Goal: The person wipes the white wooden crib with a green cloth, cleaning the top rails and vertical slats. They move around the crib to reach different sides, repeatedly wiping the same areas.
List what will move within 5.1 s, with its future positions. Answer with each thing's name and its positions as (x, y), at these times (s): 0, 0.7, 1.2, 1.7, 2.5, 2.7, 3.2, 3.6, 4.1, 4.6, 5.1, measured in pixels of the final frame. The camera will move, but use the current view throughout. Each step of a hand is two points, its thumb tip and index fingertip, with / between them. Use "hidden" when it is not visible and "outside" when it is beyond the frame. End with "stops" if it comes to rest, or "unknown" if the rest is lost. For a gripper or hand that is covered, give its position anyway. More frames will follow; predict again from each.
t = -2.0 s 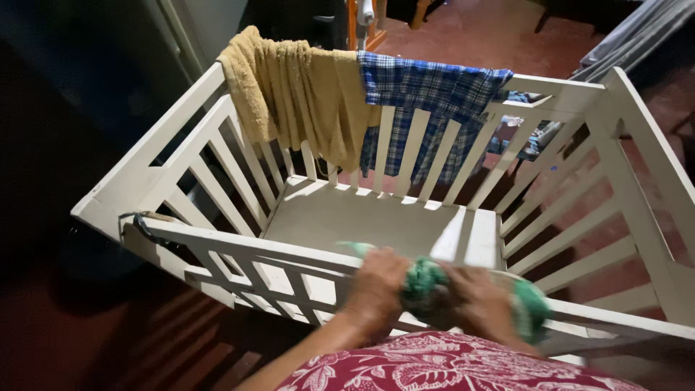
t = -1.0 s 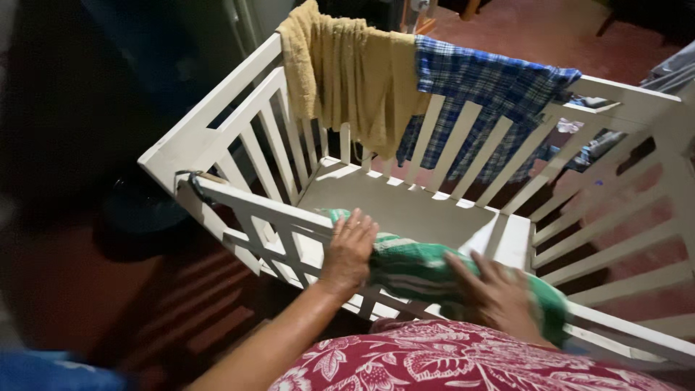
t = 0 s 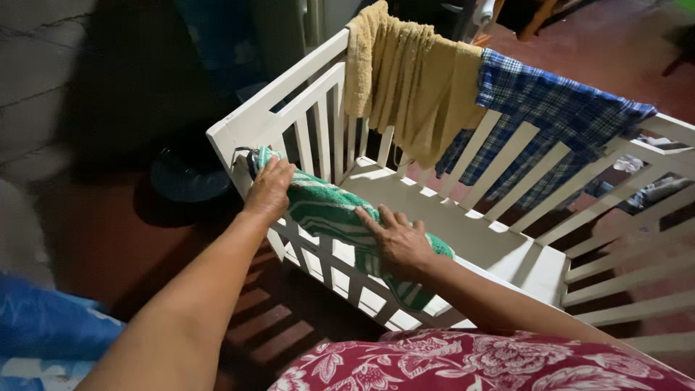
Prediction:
green and white striped cloth: (345, 217) (521, 315) (630, 373) outside outside outside outside outside (655, 379) (560, 333) (503, 295)
left hand: (282, 192)/(294, 168) (473, 297)/(489, 269) (610, 386)/(636, 345) outside outside outside outside outside (622, 378)/(648, 363) (524, 319)/(536, 309) (479, 297)/(489, 281)
right hand: (389, 261)/(362, 208) (531, 366)/(530, 288) outside/(639, 346) outside outside outside outside outside outside/(680, 369) (594, 367)/(593, 324) (511, 322)/(523, 291)

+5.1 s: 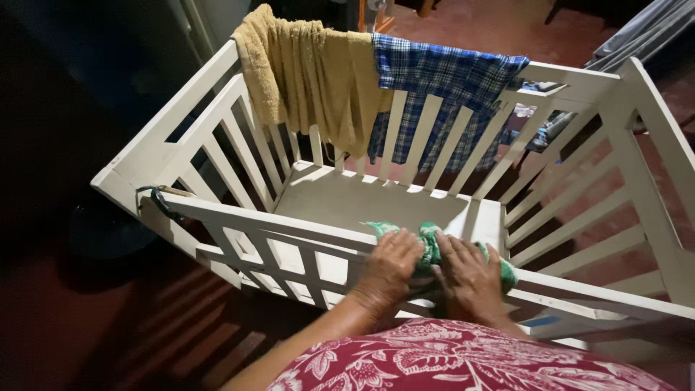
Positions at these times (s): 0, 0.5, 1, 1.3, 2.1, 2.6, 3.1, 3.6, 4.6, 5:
green and white striped cloth: (431, 252) (380, 252) (290, 227) (321, 234) (620, 304) (693, 308) outside (691, 308) outside outside
left hand: (407, 261)/(413, 243) (336, 242)/(348, 221) (214, 205)/(221, 191) (262, 217)/(260, 197) (566, 303)/(600, 273) (644, 281)/(668, 285) (656, 315)/(684, 296) (648, 316)/(677, 297) (664, 329)/(692, 304) (679, 293)/outside
right hand: (446, 275)/(449, 243) (410, 267)/(387, 232) (361, 255)/(317, 220) (394, 254)/(358, 219) (637, 321)/(641, 266) outside outside outside outside outside/(689, 209)

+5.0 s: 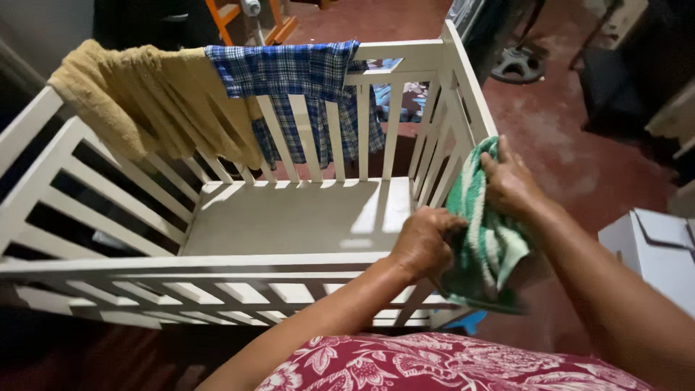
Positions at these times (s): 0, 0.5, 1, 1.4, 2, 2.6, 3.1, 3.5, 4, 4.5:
green and white striped cloth: (482, 234) (486, 198) (466, 172) (473, 176) (466, 189) (464, 194) (452, 231) (444, 228) (479, 187) (473, 253)
left hand: (447, 240)/(470, 226) (464, 207)/(480, 188) (464, 196)/(477, 175) (450, 213)/(466, 193) (444, 238)/(458, 218) (395, 223)/(410, 206) (435, 266)/(425, 232) (361, 250)/(369, 234) (320, 202)/(337, 204) (429, 278)/(432, 245)
right hand: (490, 184)/(483, 152) (488, 155)/(484, 134) (463, 130)/(464, 113) (479, 154)/(477, 154) (481, 190)/(470, 181) (479, 186)/(473, 181) (482, 237)/(468, 222) (496, 232)/(485, 214) (577, 185)/(575, 161) (496, 228)/(501, 196)

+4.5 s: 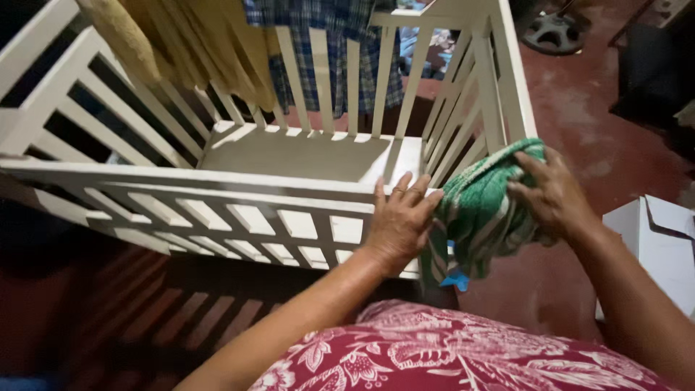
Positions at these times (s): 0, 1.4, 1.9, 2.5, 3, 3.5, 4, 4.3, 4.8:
green and white striped cloth: (483, 206) (454, 200) (459, 199) (472, 193) (479, 176) (482, 172) (482, 189) (499, 187) (509, 119)
left hand: (436, 224)/(444, 191) (409, 211)/(429, 188) (430, 206)/(439, 187) (453, 209)/(457, 190) (481, 196)/(483, 184) (482, 185)/(483, 177) (481, 178)/(478, 177) (503, 159)/(502, 158) (577, 159)/(559, 125)
right hand: (508, 187)/(519, 156) (510, 193)/(514, 162) (501, 177)/(509, 148) (498, 156)/(500, 125) (491, 135)/(485, 108) (485, 131)/(481, 95) (494, 168)/(496, 163) (521, 140)/(507, 116) (495, 112)/(486, 93)

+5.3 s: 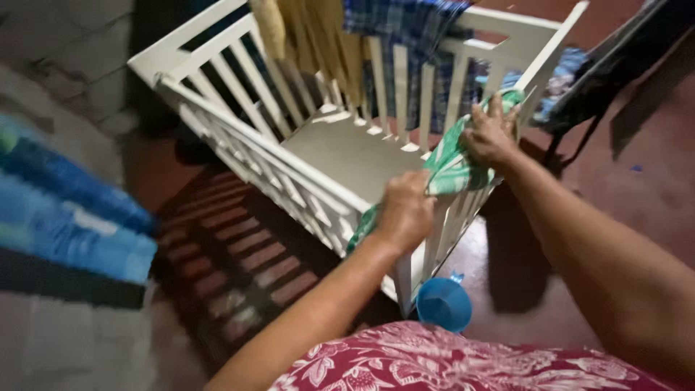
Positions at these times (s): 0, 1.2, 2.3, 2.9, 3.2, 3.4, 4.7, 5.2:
green and white striped cloth: (451, 165) (443, 179) (452, 166) (452, 145) (480, 122) (471, 135) (487, 124) (517, 87)
left hand: (431, 201)/(433, 177) (427, 204)/(424, 160) (438, 202)/(433, 161) (463, 161)/(432, 134) (479, 148)/(459, 114) (485, 145)/(462, 112) (482, 154)/(451, 128) (517, 120)/(496, 85)
right hand: (464, 132)/(478, 104) (448, 151)/(440, 136) (462, 156)/(452, 128) (456, 137)/(443, 115) (499, 111)/(480, 94) (478, 121)/(463, 102) (505, 98)/(489, 82) (526, 62)/(518, 41)

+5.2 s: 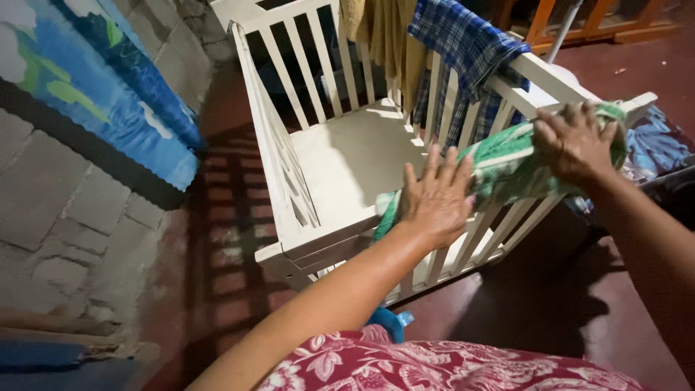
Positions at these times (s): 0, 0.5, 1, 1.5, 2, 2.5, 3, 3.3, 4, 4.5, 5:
green and white striped cloth: (502, 163) (525, 148) (516, 155) (487, 173) (433, 199) (387, 221) (393, 215) (436, 217) (570, 106) (547, 156) (523, 144)
left hand: (470, 197)/(466, 153) (496, 187)/(500, 141) (498, 185)/(510, 147) (469, 199)/(476, 160) (397, 228)/(401, 190) (351, 245)/(351, 210) (358, 231)/(351, 198) (417, 225)/(410, 191) (525, 133)/(528, 109) (537, 146)/(540, 128) (498, 140)/(499, 124)
right hand: (530, 141)/(539, 114) (557, 113)/(590, 93) (534, 130)/(568, 123) (498, 141)/(522, 138) (448, 177)/(457, 159) (416, 208)/(402, 184) (415, 206)/(402, 170) (455, 207)/(446, 177) (606, 26)/(604, 39) (565, 125)/(571, 109) (554, 116)/(565, 99)

